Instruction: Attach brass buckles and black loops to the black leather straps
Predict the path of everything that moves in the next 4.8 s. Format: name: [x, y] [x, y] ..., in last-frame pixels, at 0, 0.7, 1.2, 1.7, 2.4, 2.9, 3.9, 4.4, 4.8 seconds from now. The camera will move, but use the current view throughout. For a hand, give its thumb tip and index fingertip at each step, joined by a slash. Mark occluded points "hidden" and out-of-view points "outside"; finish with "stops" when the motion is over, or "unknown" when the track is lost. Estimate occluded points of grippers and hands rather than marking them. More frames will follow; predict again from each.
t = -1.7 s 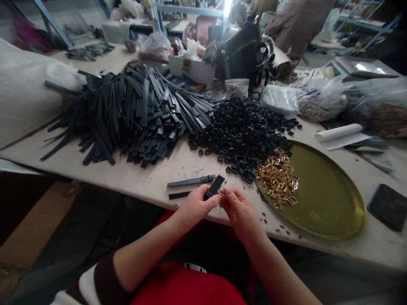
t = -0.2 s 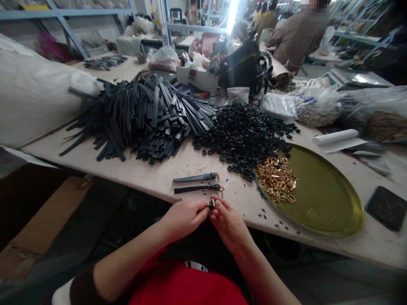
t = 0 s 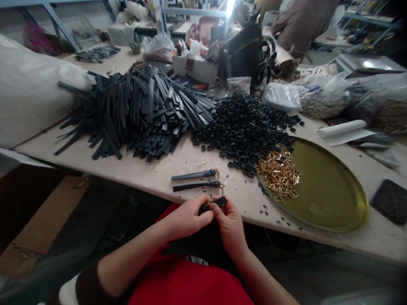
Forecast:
black leather strap: [214, 204] [217, 210] [224, 231] [206, 186] [207, 186] [213, 201] [202, 201] [208, 207] [212, 232]
brass buckle: [209, 202] [211, 211] [212, 226] [221, 184] [222, 185] [218, 190] [210, 198] [231, 202] hidden
small black loop: hidden hidden hidden [239, 167] [235, 176] [224, 195] [214, 205] [214, 206] [216, 229]
left hand: [214, 211]/[215, 209] [215, 214]/[212, 220] [222, 239]/[209, 239] [214, 189]/[211, 195] [211, 188]/[209, 195] [217, 201]/[218, 205] [211, 202]/[205, 197] [212, 214]/[216, 206] [216, 237]/[218, 226]
right hand: [212, 204]/[211, 200] [224, 203]/[220, 209] [216, 227]/[220, 227] [230, 164]/[230, 168] [238, 174]/[232, 173] [227, 197]/[230, 200] [214, 201]/[208, 200] [219, 204]/[222, 197] [220, 227]/[218, 225]

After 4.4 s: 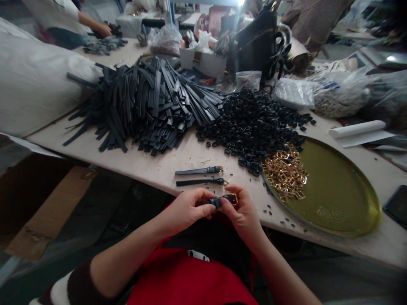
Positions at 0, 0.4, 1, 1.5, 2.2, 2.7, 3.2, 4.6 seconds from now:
black leather strap: [211, 202] [213, 224] [211, 228] [207, 199] [187, 176] [186, 175] [193, 176] [193, 176]
brass buckle: [234, 199] hidden hidden hidden hidden hidden [220, 173] [220, 173]
small black loop: [217, 202] [218, 225] [214, 229] [210, 199] hidden hidden hidden hidden
black leather strap: hidden hidden hidden hidden hidden [169, 121] [126, 120] [206, 196]
left hand: [215, 209]/[219, 202] [218, 232]/[221, 222] [215, 236]/[213, 240] [209, 203]/[208, 211] [169, 137]/[169, 138] [177, 131]/[179, 133] [137, 129]/[128, 119] [201, 200]/[195, 204]
right hand: [222, 200]/[225, 193] [222, 223]/[220, 221] [221, 231]/[216, 228] [214, 202]/[209, 199] [206, 168]/[205, 168] [205, 171]/[205, 167] [221, 164]/[220, 156] [213, 193]/[215, 191]

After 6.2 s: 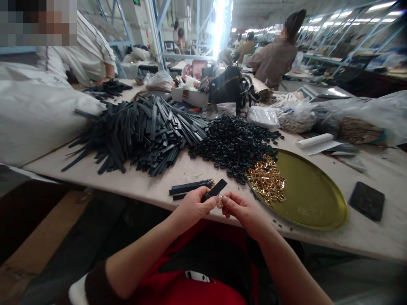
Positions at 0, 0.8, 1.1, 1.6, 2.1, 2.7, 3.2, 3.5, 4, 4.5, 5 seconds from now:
black leather strap: [216, 190] [209, 197] [206, 199] [209, 198] [207, 210] [212, 213] [211, 209] [213, 210] [218, 220] [213, 192] [219, 189]
brass buckle: [220, 202] [213, 210] [214, 194] [212, 193] [213, 204] [209, 214] [206, 214] [206, 214] [209, 219] hidden hidden
small black loop: hidden hidden hidden hidden hidden hidden hidden hidden hidden [240, 171] [230, 184]
left hand: [221, 197]/[216, 203] [211, 205]/[212, 212] [204, 203]/[204, 214] [209, 202]/[211, 210] [205, 214]/[206, 222] [211, 224]/[210, 227] [210, 216]/[207, 225] [210, 215]/[208, 225] [217, 223]/[204, 232] [214, 194]/[215, 200] [221, 189]/[222, 193]
right hand: [222, 197]/[221, 205] [213, 208]/[216, 207] [218, 194]/[220, 195] [214, 194]/[218, 189] [215, 201]/[216, 201] [213, 214]/[216, 214] [213, 210]/[213, 218] [215, 209]/[214, 216] [211, 220]/[215, 222] [241, 171]/[239, 172] [227, 185]/[231, 189]

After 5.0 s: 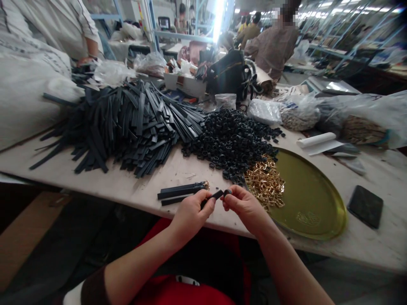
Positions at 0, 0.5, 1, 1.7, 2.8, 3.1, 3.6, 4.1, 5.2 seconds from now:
black leather strap: [213, 198] [209, 227] [208, 233] [203, 215] [208, 241] [206, 246] [204, 248] [203, 247] [176, 182]
brass buckle: hidden hidden hidden [199, 211] [226, 231] [224, 233] [225, 243] [224, 243] hidden
small black loop: [226, 193] [216, 229] [211, 234] [204, 216] [208, 244] [210, 249] [207, 250] [205, 247] hidden
left hand: [215, 199]/[217, 203] [212, 232]/[210, 242] [209, 241]/[212, 249] [200, 216]/[197, 207] [208, 257]/[208, 251] [209, 258]/[208, 255] [207, 253]/[209, 248] [205, 249]/[202, 264] [178, 158]/[178, 160]
right hand: [223, 195]/[227, 198] [218, 228]/[217, 225] [215, 228]/[202, 221] [214, 208]/[207, 212] [213, 237]/[216, 229] [212, 240]/[212, 240] [211, 246]/[209, 249] [209, 243]/[202, 238] [191, 182]/[188, 181]

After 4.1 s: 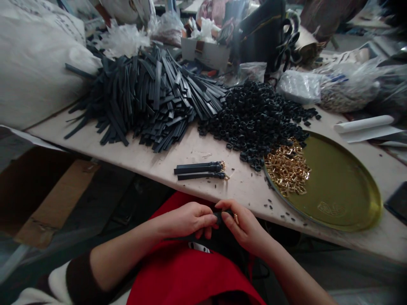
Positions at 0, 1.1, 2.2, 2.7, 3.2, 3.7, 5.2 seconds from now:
black leather strap: [216, 218] [191, 159] stops
brass buckle: [236, 218] hidden [219, 161] stops
black leather strap: hidden hidden [203, 201] [199, 178] [195, 175] [223, 187] [228, 184]
small black loop: hidden hidden hidden [239, 158] [243, 164] [242, 183] hidden
left hand: [218, 219]/[215, 232] [194, 134]/[193, 137] [195, 172]/[199, 173] [190, 162]/[192, 161] [192, 172]/[200, 173] [216, 203]/[218, 180] [227, 188]/[230, 185]
right hand: [222, 215]/[216, 210] [206, 159]/[202, 159] [213, 200]/[209, 211] [240, 163]/[239, 162] [241, 168]/[239, 164] [246, 177]/[246, 176] [236, 187]/[231, 187]

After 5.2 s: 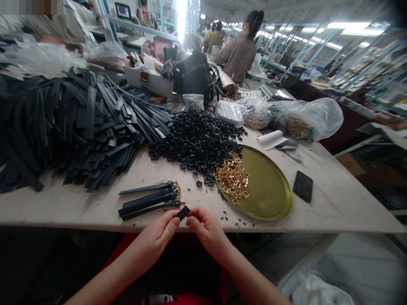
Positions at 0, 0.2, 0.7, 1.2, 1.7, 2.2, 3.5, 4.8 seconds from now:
black leather strap: [182, 213] [181, 214] [186, 233] [173, 214] [168, 208] [172, 215] [182, 245] [179, 210]
brass buckle: hidden hidden hidden [185, 220] [178, 214] [183, 209] [174, 250] hidden
left hand: [180, 220]/[185, 213] [180, 219]/[180, 227] [186, 242]/[184, 249] [185, 216]/[184, 220] [176, 213]/[176, 216] [170, 219]/[174, 225] [178, 259]/[176, 269] [181, 212]/[179, 222]
right hand: [190, 214]/[186, 214] [226, 187]/[225, 188] [226, 189]/[228, 193] [184, 218]/[193, 221] [180, 220]/[177, 226] [183, 209]/[185, 203] [190, 238]/[188, 252] [211, 186]/[209, 187]

